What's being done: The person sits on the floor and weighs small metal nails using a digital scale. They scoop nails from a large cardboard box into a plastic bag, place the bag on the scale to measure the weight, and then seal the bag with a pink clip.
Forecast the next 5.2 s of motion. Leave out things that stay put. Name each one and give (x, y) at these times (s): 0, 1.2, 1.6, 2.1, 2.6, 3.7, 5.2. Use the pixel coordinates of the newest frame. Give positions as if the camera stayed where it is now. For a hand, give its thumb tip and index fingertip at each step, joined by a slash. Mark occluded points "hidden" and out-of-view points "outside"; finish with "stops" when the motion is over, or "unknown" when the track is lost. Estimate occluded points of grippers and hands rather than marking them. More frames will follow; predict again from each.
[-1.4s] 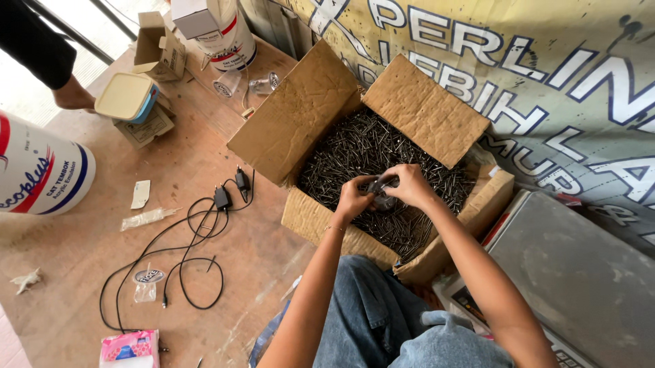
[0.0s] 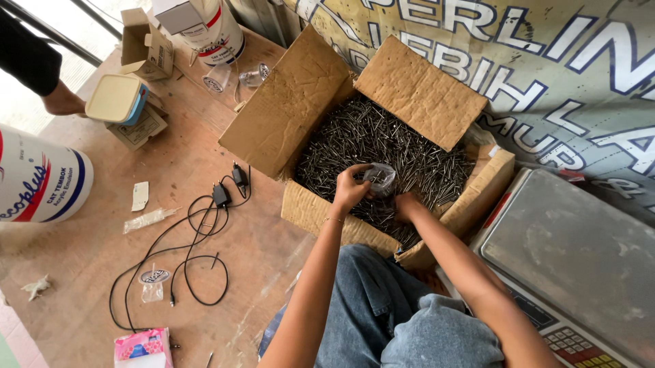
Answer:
right hand: (391, 227)/(395, 215) (390, 149)/(388, 139) (380, 169)/(391, 126) (392, 174)/(390, 133) (403, 159)/(392, 145) (407, 181)/(409, 163) (380, 187)/(390, 186)

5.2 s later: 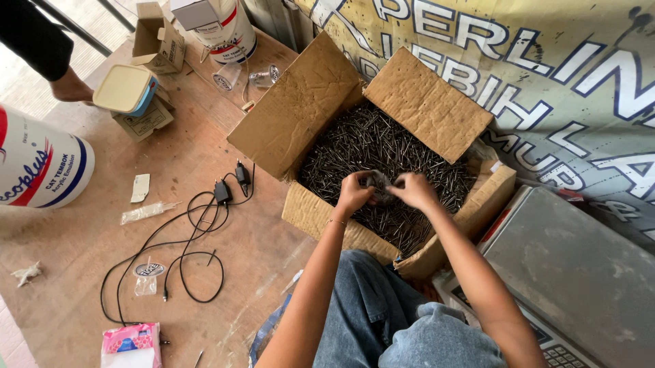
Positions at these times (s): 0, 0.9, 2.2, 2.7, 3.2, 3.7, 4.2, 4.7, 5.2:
small bunch of metal nails: hidden hidden hidden hidden hidden (404, 206) (389, 175) (378, 177) hidden
left hand: (379, 189)/(382, 175) (379, 189)/(388, 174) (383, 192)/(389, 174) (383, 189)/(390, 172) (386, 192)/(398, 181) (398, 197)/(398, 172) (385, 195)/(391, 170) (385, 193)/(385, 172) (381, 190)/(396, 184)
right hand: (384, 193)/(393, 193) (410, 217)/(395, 195) (388, 199)/(391, 173) (373, 233)/(407, 201) (391, 232)/(399, 221) (395, 227)/(399, 219) (381, 192)/(384, 184) (377, 191)/(373, 181) (386, 238)/(386, 233)

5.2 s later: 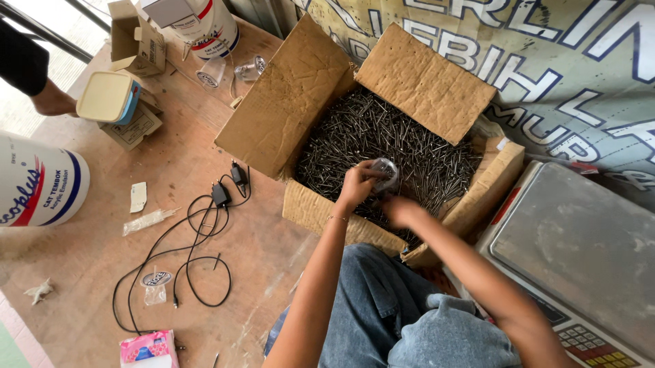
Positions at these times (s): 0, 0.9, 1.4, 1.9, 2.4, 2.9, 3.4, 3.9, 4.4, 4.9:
small clear plastic bag of nails: (384, 177) (381, 178) (382, 181) (383, 176) (384, 178) (492, 194) (639, 232) (590, 240) (588, 244) (580, 240)
left hand: (378, 179)/(393, 172) (383, 179)/(387, 156) (379, 178)/(385, 157) (377, 179)/(387, 155) (377, 178)/(381, 159) (495, 203)/(510, 185) outside (578, 275)/(598, 282) (567, 300)/(614, 267) (541, 268)/(564, 233)
right hand: (388, 227)/(388, 221) (391, 184)/(387, 179) (385, 176)/(377, 171) (390, 176)/(400, 168) (388, 168)/(391, 169) (546, 202)/(548, 211) outside (600, 283)/(601, 278) (614, 286)/(627, 286) (582, 276)/(598, 278)

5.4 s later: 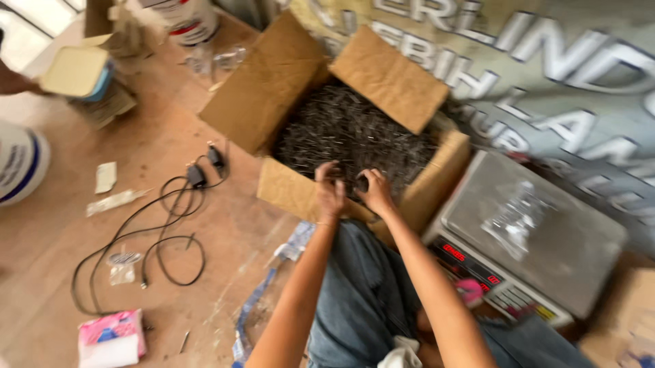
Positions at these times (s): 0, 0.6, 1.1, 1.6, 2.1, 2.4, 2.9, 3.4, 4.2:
small clear plastic bag of nails: (518, 219) (518, 219) (518, 219) (518, 219) (518, 219) (522, 215) (544, 225) (534, 220) (534, 217)
small bunch of metal nails: hidden hidden (337, 152) (386, 164) (521, 226) (539, 247) (596, 226) (571, 208) hidden
left hand: (345, 176)/(334, 155) (348, 169)/(342, 162) (346, 174)/(341, 168) (344, 170)/(341, 166) (477, 252)/(488, 249) (507, 226)/(510, 217) (556, 232)/(575, 214) (567, 229)/(574, 203) (569, 213)/(569, 192)
right hand: (349, 190)/(353, 174) (321, 174)/(320, 141) (326, 160)/(324, 149) (384, 165)/(390, 157) (514, 231)/(522, 221) (536, 255)/(543, 245) (588, 232)/(599, 223) (558, 214)/(563, 206) (565, 210)/(579, 202)

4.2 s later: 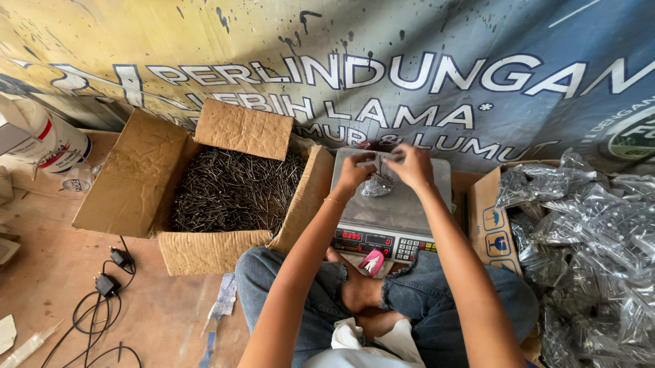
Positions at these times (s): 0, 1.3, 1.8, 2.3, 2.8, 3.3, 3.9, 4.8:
small clear plastic bag of nails: (377, 180) (375, 175) (375, 181) (373, 181) (373, 186) (371, 189) (391, 167) (388, 177)
left hand: (385, 167)/(382, 153) (371, 177)/(375, 157) (374, 186)/(375, 168) (380, 167)/(380, 150) (375, 181)/(377, 160) (372, 181)/(374, 161) (390, 155)/(396, 137) (384, 155)/(370, 145)
right hand: (381, 166)/(389, 157) (375, 144)/(378, 139) (371, 171)/(372, 162) (383, 184)/(385, 180) (396, 192)/(402, 188) (374, 183)/(377, 176) (410, 164)/(403, 150) (407, 156)/(414, 154)

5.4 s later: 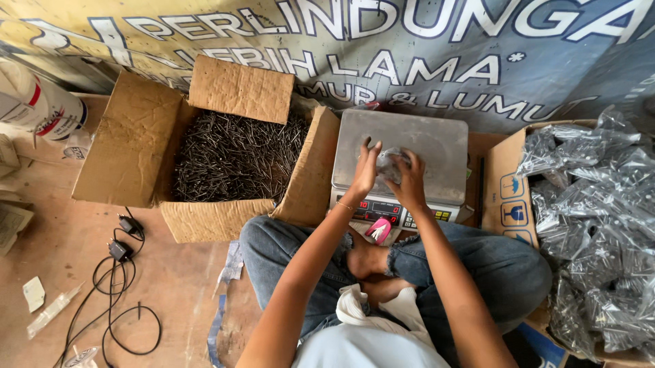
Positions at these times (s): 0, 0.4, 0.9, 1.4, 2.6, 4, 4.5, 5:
small clear plastic bag of nails: (390, 164) (391, 143) (390, 140) (387, 145) (378, 162) (373, 154) stops
left hand: (387, 134)/(374, 133) (368, 129)/(359, 125) (371, 136)/(363, 131) (380, 136)/(372, 127) (363, 152)/(360, 130) (244, 176)/(230, 167) stops
right hand: (379, 181)/(387, 153) (382, 132)/(394, 120) (380, 141)/(394, 124) (386, 157)/(391, 137) (380, 164)/(390, 145) (233, 190)/(235, 182) (239, 180)/(239, 178) (251, 166)/(254, 158)

